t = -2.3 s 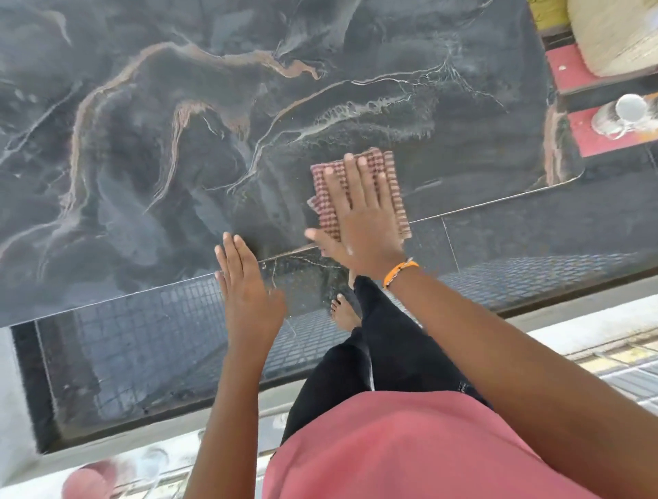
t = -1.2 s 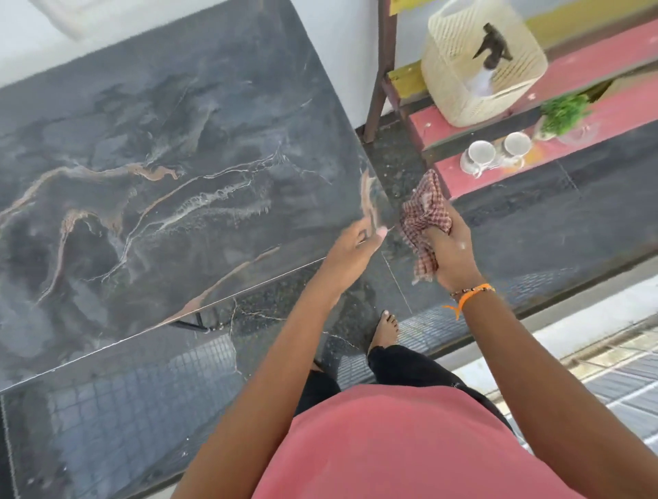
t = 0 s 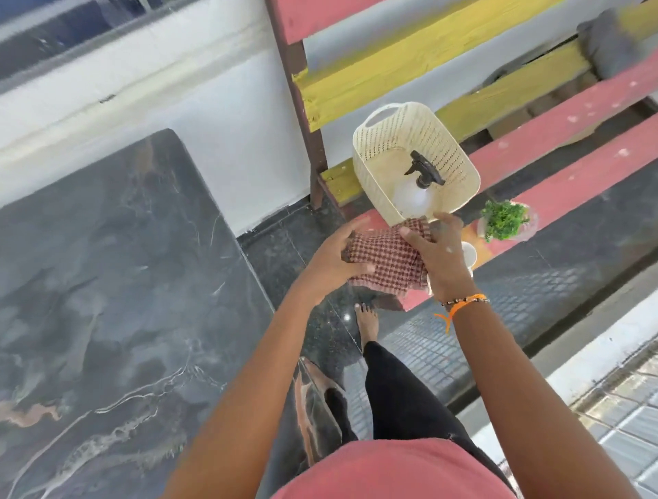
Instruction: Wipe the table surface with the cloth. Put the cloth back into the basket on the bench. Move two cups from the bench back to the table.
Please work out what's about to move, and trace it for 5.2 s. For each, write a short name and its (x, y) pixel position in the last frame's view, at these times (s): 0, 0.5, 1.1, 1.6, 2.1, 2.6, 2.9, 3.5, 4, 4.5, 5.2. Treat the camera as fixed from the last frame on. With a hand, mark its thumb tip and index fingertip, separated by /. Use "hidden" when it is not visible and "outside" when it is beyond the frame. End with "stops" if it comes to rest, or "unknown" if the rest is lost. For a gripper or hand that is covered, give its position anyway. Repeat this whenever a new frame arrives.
red checkered cloth: (389, 258) (392, 186) (400, 152) (390, 162) stops
white ceramic cup: (426, 271) (426, 271) (426, 271) (426, 271) (426, 271) (427, 270) (428, 260) (267, 335) outside outside outside
white ceramic cup: (468, 255) (468, 255) (468, 255) (468, 255) (468, 255) (458, 257) (455, 256) (333, 285) outside outside outside
left hand: (378, 268)/(372, 219) (380, 187)/(375, 174) (386, 151)/(383, 141) (392, 172)/(395, 165) (417, 261)/(422, 257) (431, 292)/(422, 289) (426, 281)/(433, 289) (290, 346)/(307, 361) outside outside outside
right hand: (400, 230)/(423, 214) (412, 174)/(405, 167) (416, 143)/(406, 136) (418, 167)/(407, 167) (486, 222)/(473, 220) (465, 272)/(465, 277) (460, 269)/(461, 284) (345, 306)/(361, 320) outside outside outside

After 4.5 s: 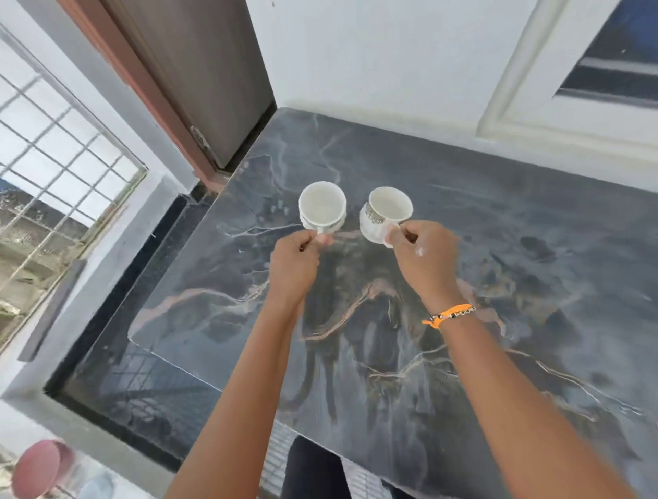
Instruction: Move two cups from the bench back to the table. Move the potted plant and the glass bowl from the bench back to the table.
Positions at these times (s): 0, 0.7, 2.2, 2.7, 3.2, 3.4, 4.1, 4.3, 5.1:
white ceramic cup: (323, 208) (297, 124) stops
white ceramic cup: (386, 214) (337, 134) (332, 134) stops
left hand: (323, 235)/(335, 243) (286, 140)/(293, 145) (444, 222)/(446, 229) outside outside outside outside outside outside
right hand: (393, 228)/(410, 253) (328, 143)/(325, 156) (482, 242)/(468, 253) outside outside outside outside outside outside

